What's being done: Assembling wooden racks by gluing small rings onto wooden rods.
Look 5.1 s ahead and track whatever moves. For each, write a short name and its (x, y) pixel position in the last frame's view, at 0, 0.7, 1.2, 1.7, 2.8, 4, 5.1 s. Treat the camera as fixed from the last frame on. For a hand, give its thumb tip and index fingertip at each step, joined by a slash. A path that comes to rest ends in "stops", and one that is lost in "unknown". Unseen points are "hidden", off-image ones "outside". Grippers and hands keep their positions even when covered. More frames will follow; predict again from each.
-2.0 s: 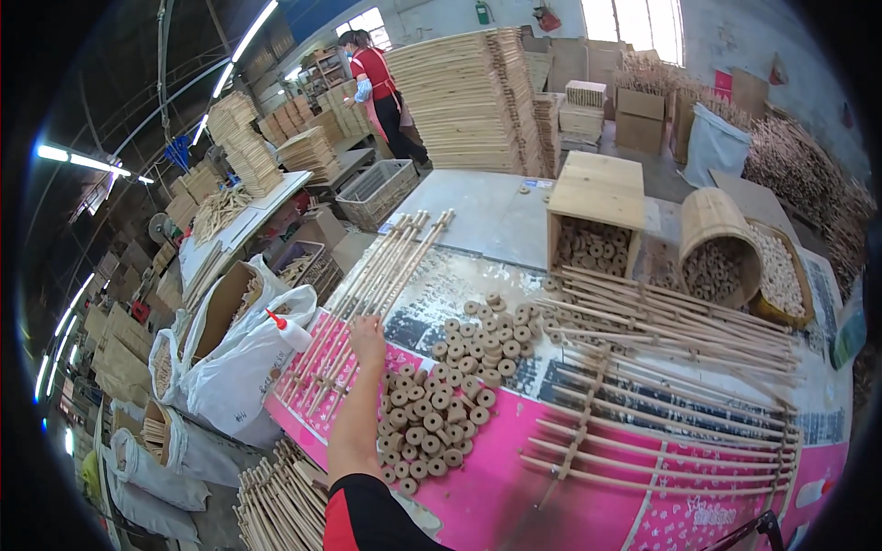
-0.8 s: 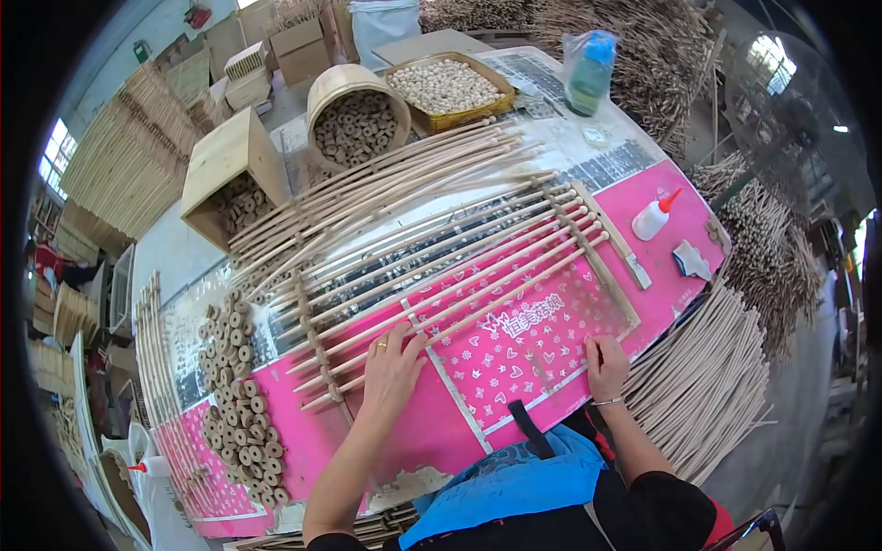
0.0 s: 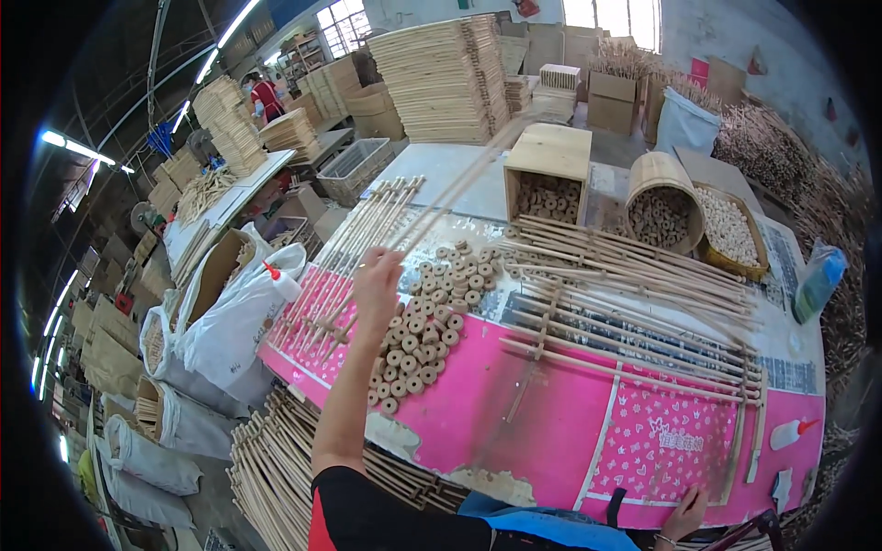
pair of ringed wooden rods: (413, 231) (368, 263) (378, 254) hidden hidden hidden hidden
pair of ringed wooden rods: (627, 372) (627, 372) (627, 372) (630, 379) (355, 244) hidden hidden
pair of ringed wooden rods: (634, 343) (634, 343) (634, 343) (634, 343) (634, 343) (620, 353) (381, 206)
left hand: (399, 269)/(400, 260) (366, 285)/(363, 280) (391, 276)/(389, 257) (596, 383)/(613, 368) (347, 262)/(343, 257) (576, 338)/(593, 322) (370, 230)/(368, 225)

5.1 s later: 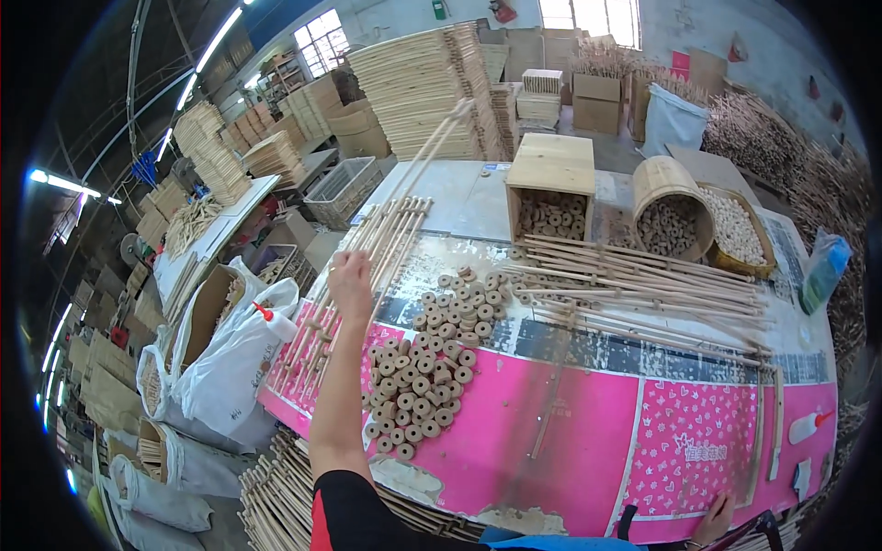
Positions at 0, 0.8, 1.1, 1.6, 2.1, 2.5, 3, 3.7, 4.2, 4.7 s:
pair of ringed wooden rods: (378, 234) (343, 279) hidden hidden hidden hidden hidden hidden hidden hidden
pair of ringed wooden rods: (652, 333) (652, 333) (652, 333) (649, 338) (648, 338) (425, 229) (371, 273) (402, 277) hidden hidden
large bundle of ball-tipped rods: (641, 275) (641, 275) (641, 275) (641, 275) (641, 275) (641, 275) (641, 275) (641, 275) (641, 275) (653, 291)
left hand: (368, 263)/(366, 257) (337, 302)/(332, 298) (326, 300)/(319, 279) (617, 353)/(634, 334) (626, 347)/(632, 340) (414, 251)/(417, 243) (362, 293)/(357, 291) (512, 305)/(522, 272) (632, 309)/(633, 245) (617, 300)/(648, 268)
right hand: (722, 497)/(725, 496) (726, 506)/(729, 506) (722, 504)/(721, 505) (718, 505)/(717, 508) (720, 505)/(721, 505) (721, 497)/(723, 497) (725, 501)/(726, 501) (720, 505)/(720, 509) (708, 508)/(708, 511) (702, 509)/(704, 510)

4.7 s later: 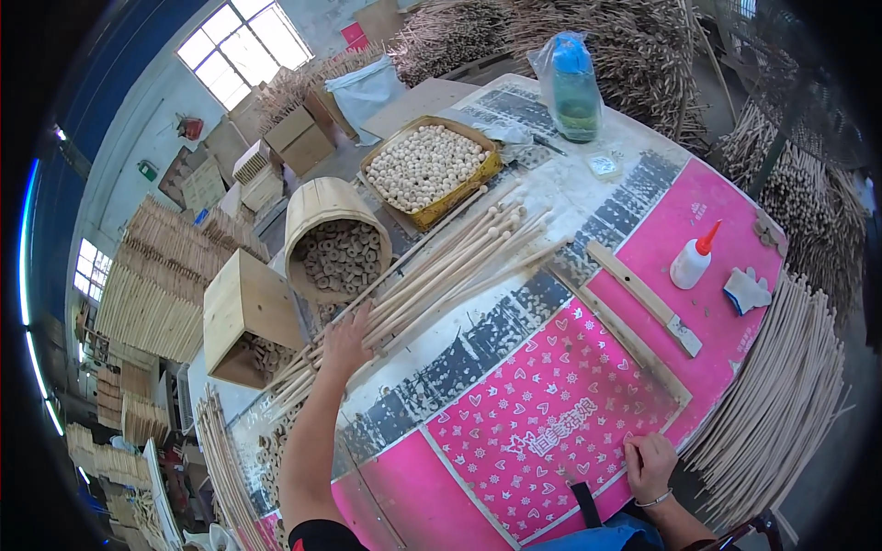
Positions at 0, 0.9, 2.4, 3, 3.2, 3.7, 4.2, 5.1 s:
large bundle of ball-tipped rods: (407, 296) (476, 392) (523, 452) stops
small bunch of ball-tipped rods: hidden (418, 309) (418, 309) (418, 309) (418, 309) (417, 302) (431, 321) (457, 368)
left hand: (368, 354)/(365, 302) (412, 471)/(416, 427) (441, 456)/(447, 428) (380, 320)/(354, 299) (357, 319)/(344, 305) (381, 344)/(370, 304) (382, 351)/(387, 331) (420, 422)/(421, 411)
right hand: (629, 447)/(633, 445) (621, 444)/(626, 441) (507, 422)/(511, 410) (519, 419)/(521, 411) (519, 418)/(522, 410) (515, 416)/(519, 407) (512, 410)/(514, 402) (510, 405)/(513, 399)

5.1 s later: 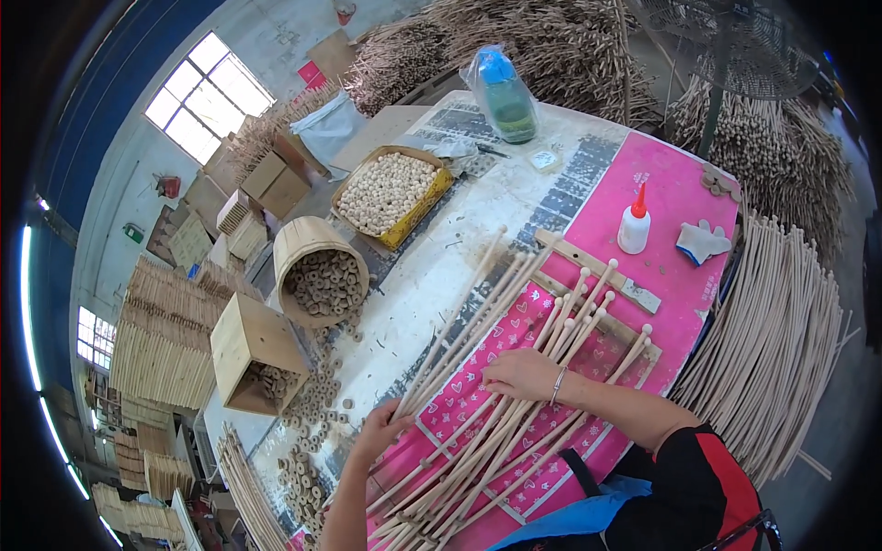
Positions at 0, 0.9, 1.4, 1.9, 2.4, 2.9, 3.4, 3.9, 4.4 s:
large bundle of ball-tipped rods: (499, 427) (499, 427) (499, 427) (499, 427) (499, 427) (499, 427) (499, 427) (512, 415) (519, 417)
left hand: (415, 418)/(416, 408) (398, 412)/(401, 405) (411, 400)/(408, 390) (410, 405)/(408, 389) (410, 412)/(410, 391) (413, 406)/(414, 393) (434, 377)/(430, 369) (451, 414)/(445, 392) (503, 412)/(482, 376)
right hand: (491, 388)/(494, 383) (493, 356)/(484, 345) (483, 368)/(482, 363) (487, 327)/(480, 324) (486, 349)/(483, 348) (497, 340)/(495, 336) (498, 335)/(497, 332) (534, 359)/(535, 349) (565, 392)/(552, 380)

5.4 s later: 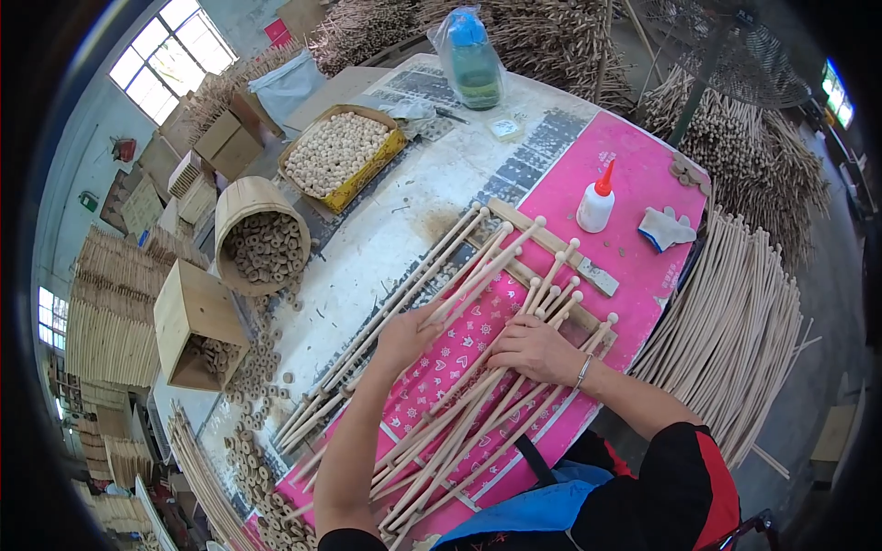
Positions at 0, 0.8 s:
left hand: (441, 330)/(443, 307) (421, 318)/(416, 286)

